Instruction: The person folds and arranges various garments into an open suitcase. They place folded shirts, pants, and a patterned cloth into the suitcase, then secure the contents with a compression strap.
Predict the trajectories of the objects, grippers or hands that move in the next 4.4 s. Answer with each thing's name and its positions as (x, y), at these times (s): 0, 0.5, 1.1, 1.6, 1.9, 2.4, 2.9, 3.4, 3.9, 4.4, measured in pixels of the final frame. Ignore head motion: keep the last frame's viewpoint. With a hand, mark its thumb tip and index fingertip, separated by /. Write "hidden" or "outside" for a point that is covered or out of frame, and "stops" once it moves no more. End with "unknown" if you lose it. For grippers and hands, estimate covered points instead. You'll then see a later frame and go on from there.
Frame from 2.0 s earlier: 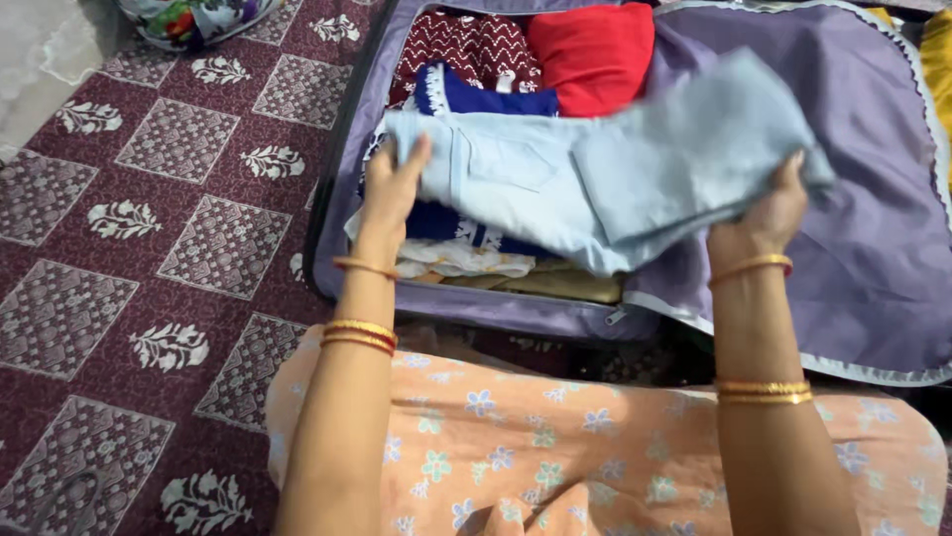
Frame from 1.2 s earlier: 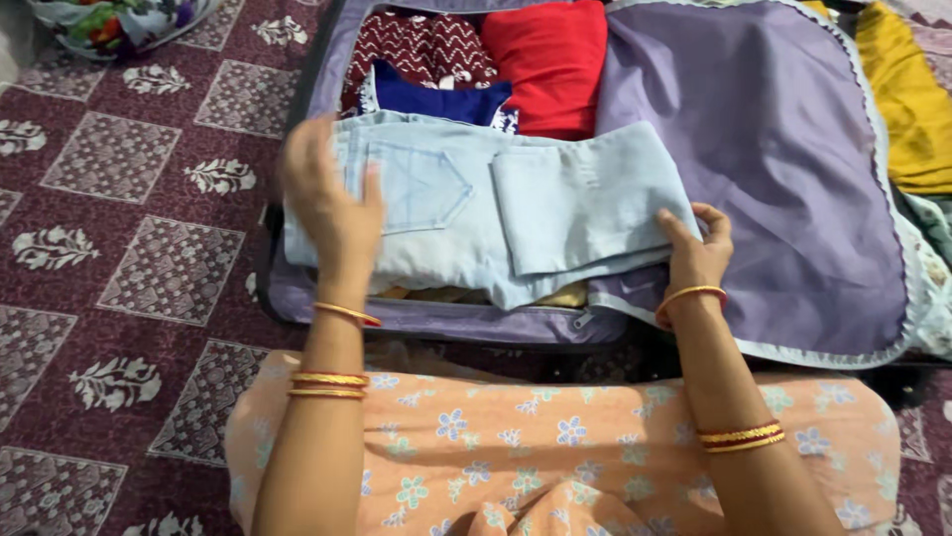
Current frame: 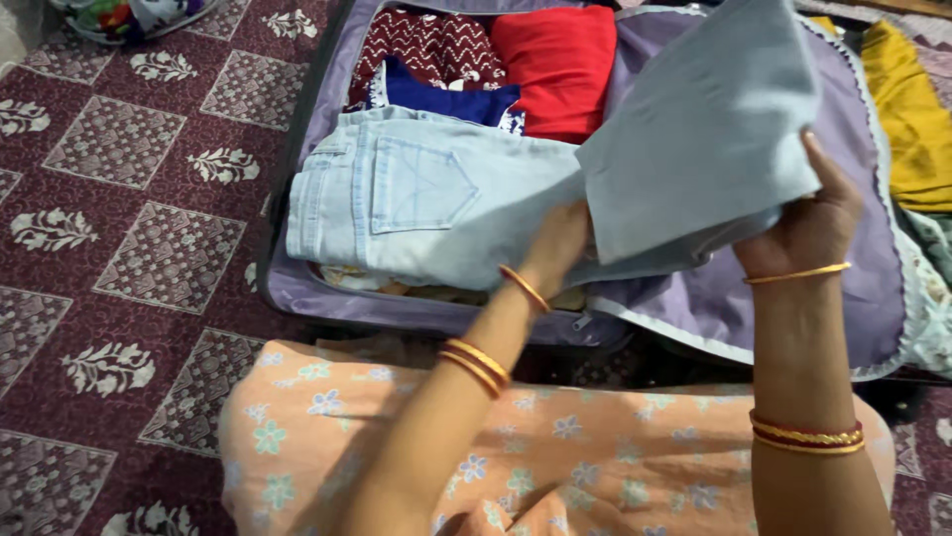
light blue jeans: (550, 201) (544, 193) (492, 208) (499, 215) (487, 206) stops
lavender suitcase divider flap: (811, 223) (811, 223) (811, 223) (811, 223) (811, 223) (811, 223) (811, 223) (778, 192) (634, 161) (672, 150)
left hand: (589, 193)/(613, 201) (537, 116)/(527, 114) (333, 174)/(319, 147) (329, 177)/(307, 145) (470, 193)/(471, 148) (428, 187)/(397, 142) (512, 223)/(494, 171) (516, 228)/(503, 179) (504, 238)/(497, 201) (511, 232)/(504, 185)
right hand: (811, 136)/(772, 109) (748, 163)/(731, 152) (645, 212)/(681, 189) (656, 216)/(676, 194) (491, 202)/(495, 161) (548, 219)/(589, 171) (646, 215)/(679, 172) (848, 222)/(917, 192) (507, 219)/(503, 179) (716, 177)/(747, 154)

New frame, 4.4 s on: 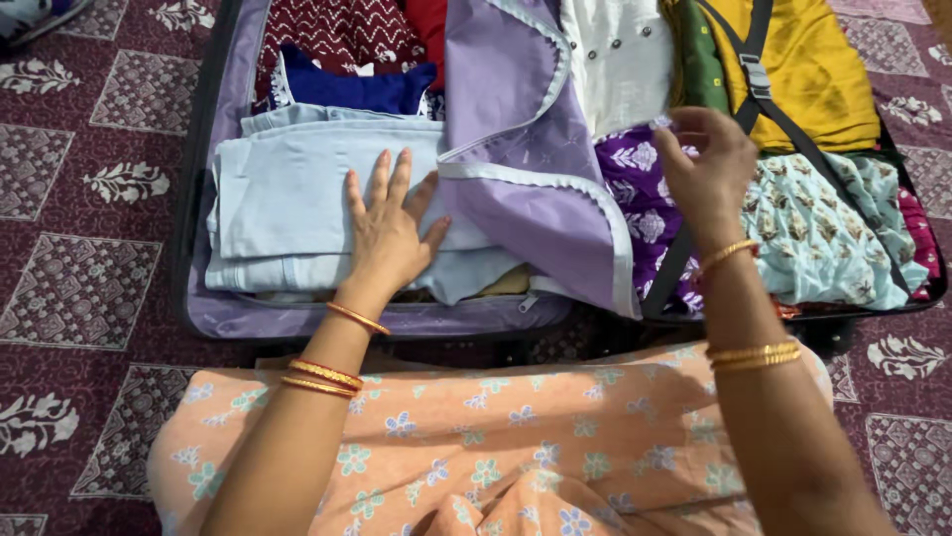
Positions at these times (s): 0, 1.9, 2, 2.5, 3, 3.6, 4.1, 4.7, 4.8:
lavender suitcase divider flap: (521, 156) (521, 156) (521, 156) (521, 156) (521, 156) (640, 110) (663, 122) (647, 83) (647, 83)
purple floral garment: (647, 201) (614, 199) (443, 243) (380, 261) (432, 226) (432, 220) (432, 220) (464, 195) (459, 205)
left hand: (448, 224)/(434, 175) (596, 199)/(619, 183) (519, 199)/(542, 177) (407, 237)/(428, 211) (408, 233)/(432, 216) (415, 254)/(439, 246) (420, 262)/(440, 260) (271, 243)/(265, 247) (194, 196)/(190, 199)
right hand: (645, 144)/(672, 117) (484, 63)/outside (397, 185)/(362, 135) (454, 253)/(471, 203) (585, 101)/(581, 92) (710, 184)/(738, 158) (757, 174)/(812, 142) (693, 117)/(698, 114) (687, 116)/(684, 115)

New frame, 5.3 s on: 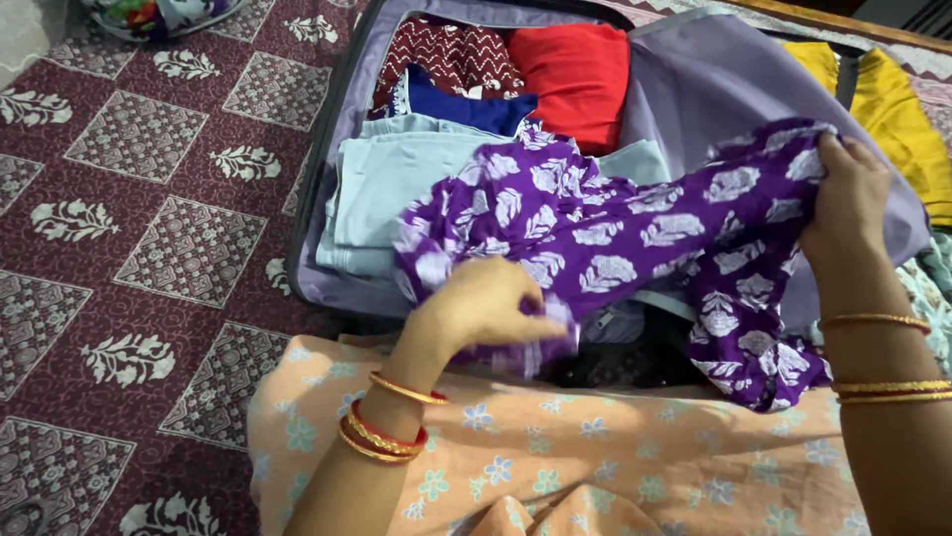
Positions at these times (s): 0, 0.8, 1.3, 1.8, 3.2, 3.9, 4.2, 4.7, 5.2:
purple floral garment: (602, 238) (627, 245) (616, 270) (634, 252) (585, 269) (715, 34) outside (689, 152) (632, 136)
left hand: (551, 335)/(530, 312) (440, 191)/(434, 196) (559, 178)/(534, 142) (493, 170)/(478, 161) (525, 132)/(525, 89) unknown
right hand: (825, 130)/(808, 126) (869, 201)/(869, 199) (826, 214)/(831, 210) (812, 249)/(839, 238) (711, 182)/(701, 149) unknown

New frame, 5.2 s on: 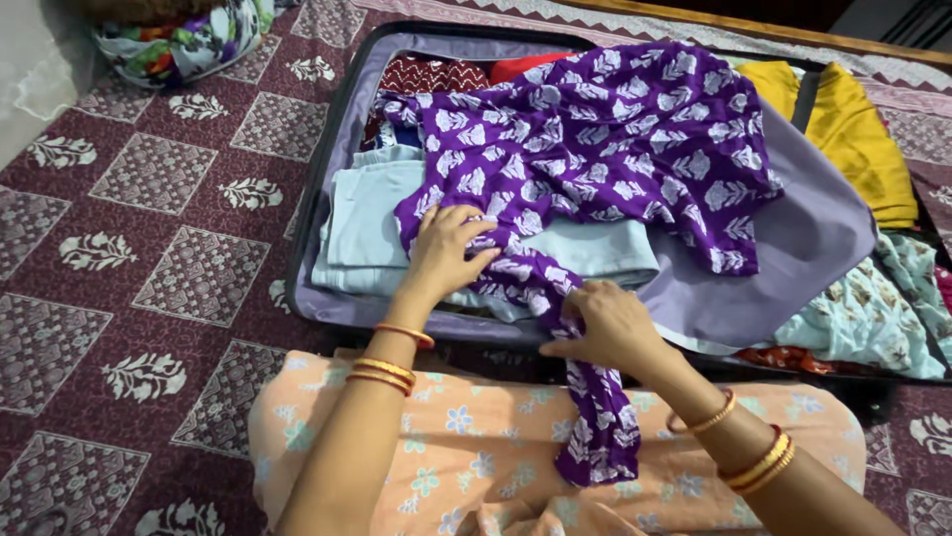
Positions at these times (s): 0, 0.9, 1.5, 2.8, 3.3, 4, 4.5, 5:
purple floral garment: (588, 156) (568, 141) (521, 160) (538, 173) (528, 169) (544, 161) (556, 167) (573, 175)
left hand: (498, 252)/(494, 223) (440, 202)/(444, 211) (285, 161)/(308, 189) (682, 274)/(697, 269) (665, 180)/(658, 186) (738, 210)/(760, 191) (761, 240)/(756, 223) (680, 244)/(684, 205)
right hand: (552, 345)/(570, 311) (609, 161)/(611, 146) (688, 251)/(685, 221) (761, 247)/(754, 232) (730, 240)/(741, 242) (788, 235)/(761, 237) (778, 229)/(771, 235) (813, 239)/(814, 253)

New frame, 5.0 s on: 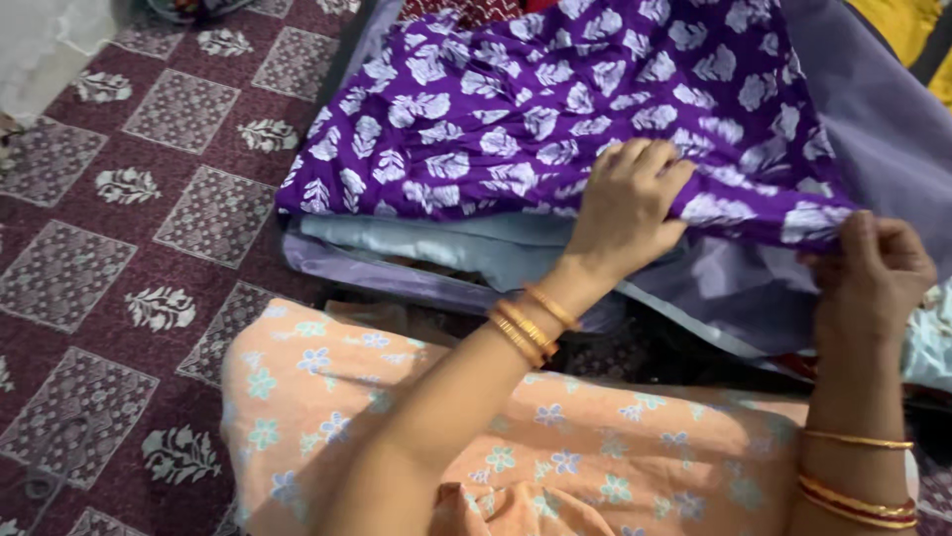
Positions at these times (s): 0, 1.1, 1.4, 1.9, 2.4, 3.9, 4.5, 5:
purple floral garment: (573, 127) (562, 144) (581, 153) (572, 146) (558, 133) (523, 105) (509, 132) (551, 134)
left hand: (680, 213)/(688, 167) (257, 270)/(257, 248) (215, 311)/(218, 295) (243, 142)/(241, 123) (390, 104)/(383, 88) (477, 204)/(450, 152) (475, 200)/(452, 174) (480, 202)/(441, 153)
right hand: (862, 217)/(860, 234) (831, 225)/(840, 223) (844, 209)/(857, 202) (850, 174)/(866, 159) (687, 160)/(703, 122) (354, 55)/(346, 34) (501, 74)/outside (769, 86)/(792, 49)

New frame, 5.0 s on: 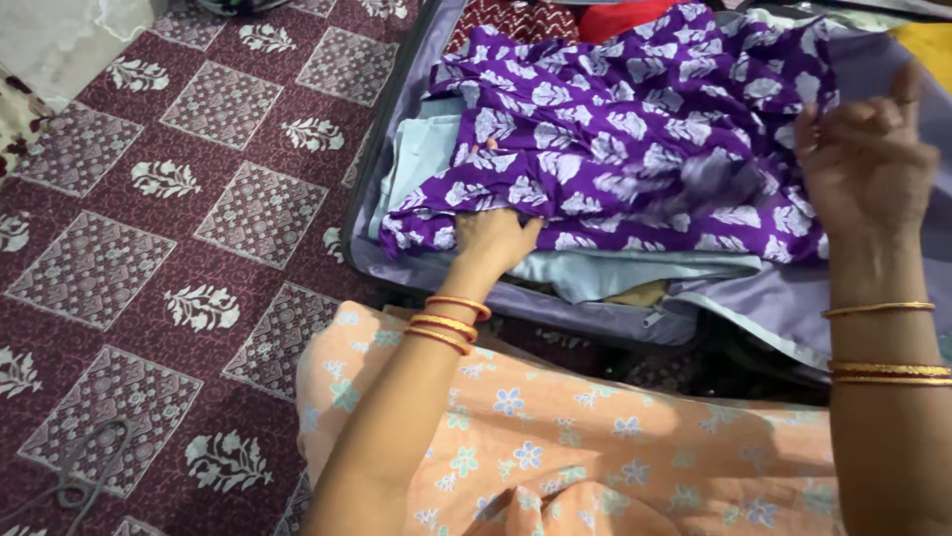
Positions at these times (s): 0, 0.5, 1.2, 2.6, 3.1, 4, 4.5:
left hand: (548, 214)/(508, 163) (510, 179)/(496, 171) (443, 207)/(455, 184) (367, 116)/(362, 78) (515, 126)/(494, 93) (518, 111)/(510, 78) (539, 129)/(538, 112)
right hand: (873, 114)/(899, 79) (670, 248)/(680, 210) (790, 253)/(756, 213) (516, 208)/(523, 166) (522, 208)/(532, 170) (523, 207)/(528, 161) (578, 166)/(571, 130)

